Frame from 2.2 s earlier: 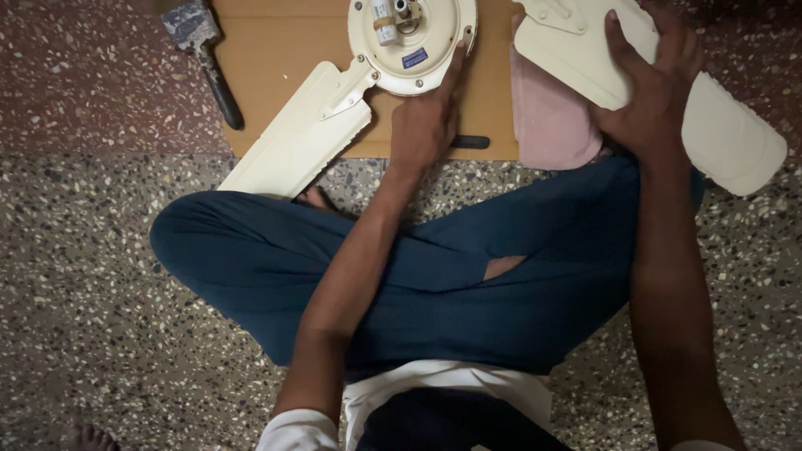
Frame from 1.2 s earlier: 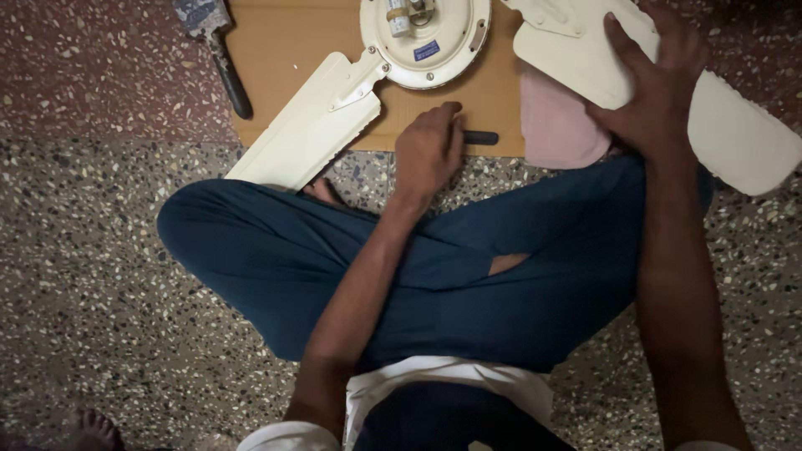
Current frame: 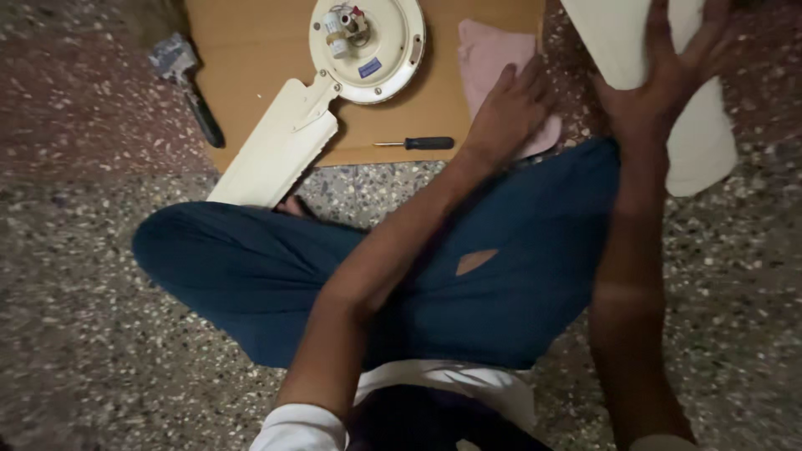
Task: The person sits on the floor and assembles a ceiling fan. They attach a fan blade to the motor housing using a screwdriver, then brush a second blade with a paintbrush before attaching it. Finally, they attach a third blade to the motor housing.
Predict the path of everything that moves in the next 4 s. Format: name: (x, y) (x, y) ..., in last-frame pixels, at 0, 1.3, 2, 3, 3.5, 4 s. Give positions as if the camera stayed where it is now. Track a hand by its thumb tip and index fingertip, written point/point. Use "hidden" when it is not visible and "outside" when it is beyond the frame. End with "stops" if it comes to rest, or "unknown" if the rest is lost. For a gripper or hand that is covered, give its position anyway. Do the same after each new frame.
cream fan blade: (652, 63) (673, 71) (712, 65) (582, 285) (562, 278) (568, 288)
pink cloth: (495, 69) (524, 95) (553, 87) (421, 125) (528, 212) (567, 111)
left hand: (534, 109)/(550, 85) (518, 111)/(493, 80) (547, 117)/(566, 37) (396, 180)/(377, 130) (501, 216)/(507, 172) (445, 175)/(436, 158)
right hand: (598, 71)/outside (602, 79)/(632, 32) (650, 86)/(693, 27) (491, 288)/(512, 211) (517, 234)/(548, 181) (575, 109)/(588, 61)

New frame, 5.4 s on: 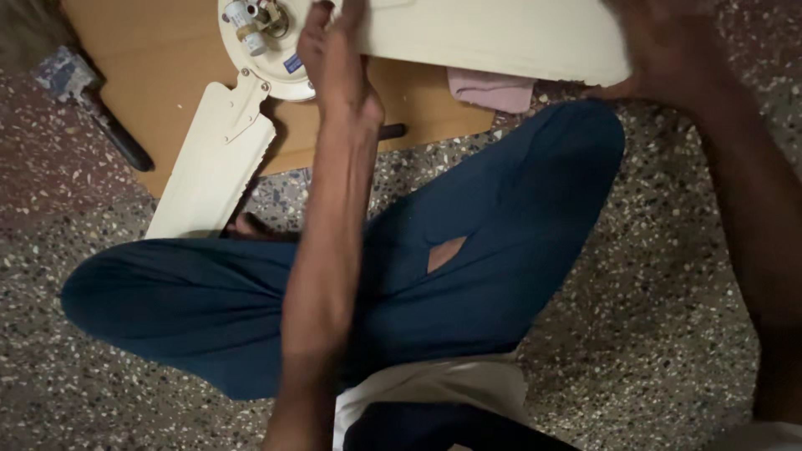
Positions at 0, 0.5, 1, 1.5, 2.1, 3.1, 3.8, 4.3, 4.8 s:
cream fan blade: (501, 28) (503, 43) (500, 53) (511, 52) (511, 54) (513, 54) (507, 51) (542, 31) (540, 34)
left hand: (358, 5)/outside (404, 57)/(383, 35) (401, 65)/(383, 44) (386, 62)/(391, 44) (390, 68)/(394, 43) (392, 71)/(393, 48) (391, 71)/(392, 51) (394, 55)/(396, 41) (388, 55)/(392, 36)
right hand: (591, 99)/outside (602, 103)/(606, 15) (614, 57)/(596, 26) (618, 52)/(616, 24) (627, 63)/(610, 34) (635, 58)/(615, 26) (519, 73)/outside (418, 84)/outside (438, 84)/outside

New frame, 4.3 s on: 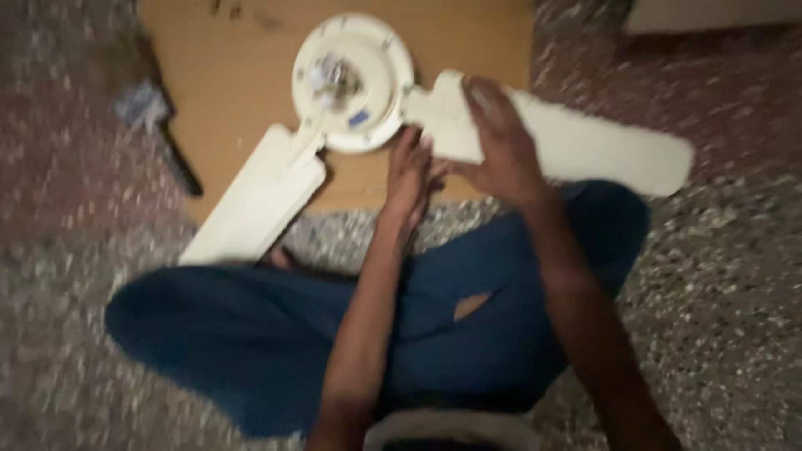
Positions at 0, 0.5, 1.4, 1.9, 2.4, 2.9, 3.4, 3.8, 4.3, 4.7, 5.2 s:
left hand: (428, 138)/(427, 125) (424, 138)/(427, 122) (430, 123)/(449, 119) stops
right hand: (449, 166)/(466, 83) (465, 168)/(473, 78) (469, 167)/(466, 85) (471, 167)/(466, 85) (471, 167)/(466, 86) (471, 169)/(466, 86) stops

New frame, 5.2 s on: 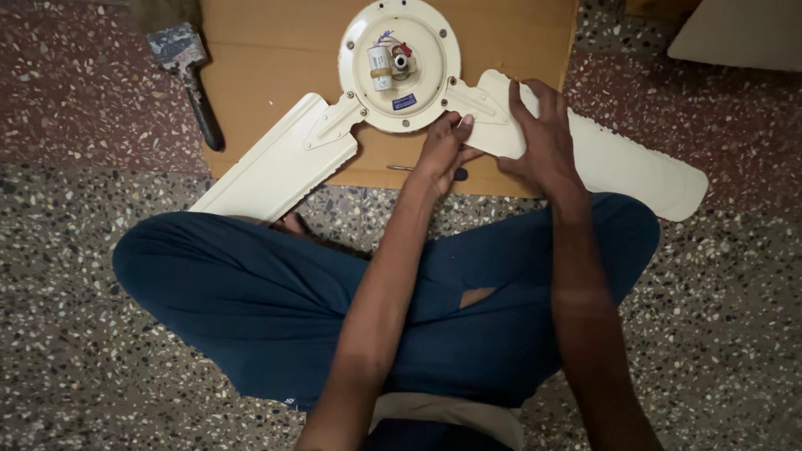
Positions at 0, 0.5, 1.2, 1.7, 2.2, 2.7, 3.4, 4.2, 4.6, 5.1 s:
left hand: (471, 117)/(482, 115) (472, 117)/(479, 114) (472, 115)/(480, 112) (474, 117)/(474, 106) (436, 114)/(458, 106) (473, 130)/(473, 112) (469, 135)/(471, 124) (475, 153)/(476, 131) (477, 160)/(478, 131) (480, 159)/(477, 126)
right hand: (503, 164)/(510, 85) (501, 162)/(511, 84) (500, 162)/(512, 81) (500, 159)/(518, 78) (499, 161)/(517, 80) (496, 140)/(513, 77) (446, 122)/(455, 73) (445, 108)/(454, 76) (443, 105)/(450, 85) (448, 101)/(454, 83)

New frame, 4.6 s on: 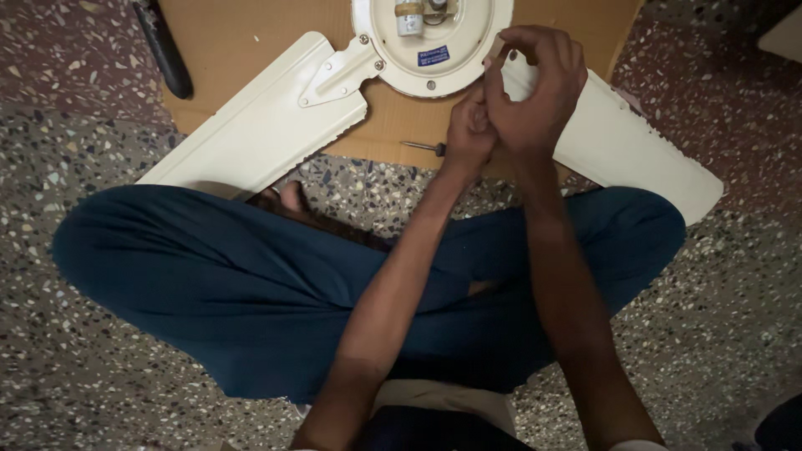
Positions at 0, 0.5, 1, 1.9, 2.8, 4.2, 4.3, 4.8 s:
left hand: (497, 124)/(507, 90) (502, 125)/(509, 83) (507, 119)/(507, 80) (507, 115)/(504, 79) (509, 117)/(507, 80) (506, 108)/(510, 81) (506, 108)/(510, 81) (502, 122)/(505, 85)
right hand: (487, 63)/(505, 37) (496, 58)/(511, 34) (501, 88)/(493, 61) (500, 94)/(488, 64) (499, 95)/(489, 65) (495, 98)/(487, 64) (496, 98)/(487, 63) (504, 85)/(509, 53)

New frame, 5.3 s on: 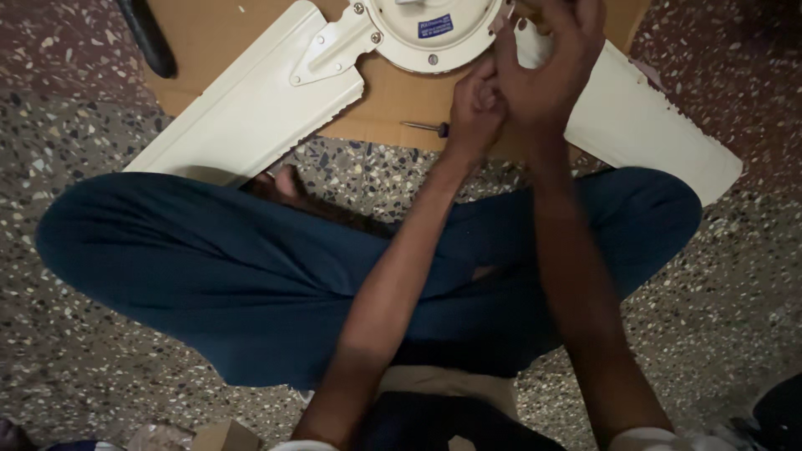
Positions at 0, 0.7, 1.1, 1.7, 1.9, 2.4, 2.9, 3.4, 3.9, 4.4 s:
right hand: (503, 28)/outside (502, 31)/(525, 8) (500, 31)/(527, 4) (521, 27)/(541, 4) (515, 31)/outside (508, 35)/(551, 3) (507, 28)/(551, 4) (505, 29)/(555, 4) (506, 26)/(553, 6) (513, 28)/outside

